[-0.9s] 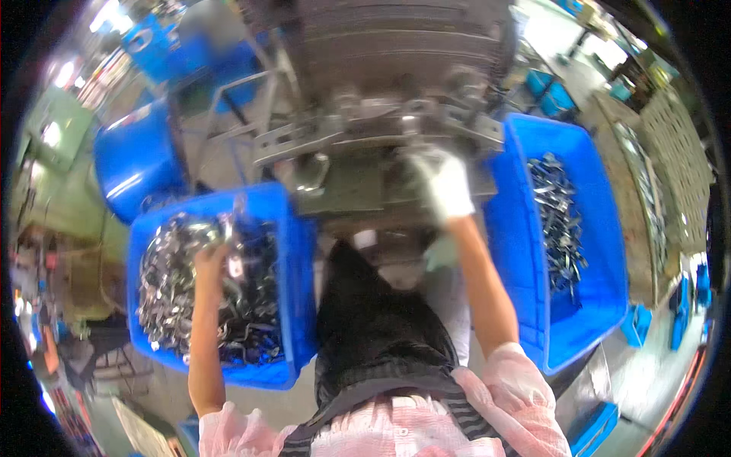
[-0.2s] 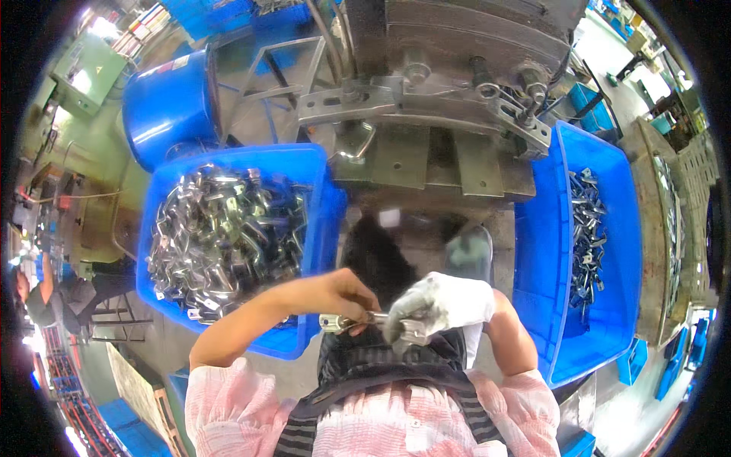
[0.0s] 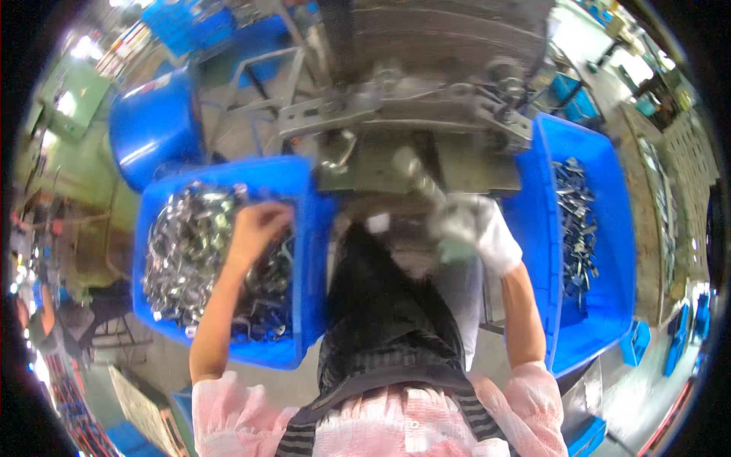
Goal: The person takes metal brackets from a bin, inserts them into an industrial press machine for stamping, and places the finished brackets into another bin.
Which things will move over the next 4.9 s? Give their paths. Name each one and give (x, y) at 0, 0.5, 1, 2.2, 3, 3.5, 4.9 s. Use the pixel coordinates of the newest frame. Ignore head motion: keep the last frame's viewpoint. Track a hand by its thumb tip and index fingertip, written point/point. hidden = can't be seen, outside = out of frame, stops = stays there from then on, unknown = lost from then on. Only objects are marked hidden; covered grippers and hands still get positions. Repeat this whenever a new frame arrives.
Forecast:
bent metal bracket: (421, 178) (429, 120) (435, 137) hidden hidden hidden hidden
bent metal bracket: hidden hidden (247, 223) (433, 133) (414, 122) (452, 117) hidden
left hand: (285, 217)/(288, 214) (273, 225)/(270, 227) (232, 206)/(229, 198) (257, 226)/(265, 199) (246, 204)/(244, 196) (268, 212)/(271, 202) (279, 248)/(277, 248)
right hand: (443, 221)/(438, 224) (421, 139)/(417, 139) (421, 143)/(420, 143) (430, 155)/(433, 154) (410, 142)/(412, 138) (467, 146)/(460, 137) (426, 144)/(425, 140)

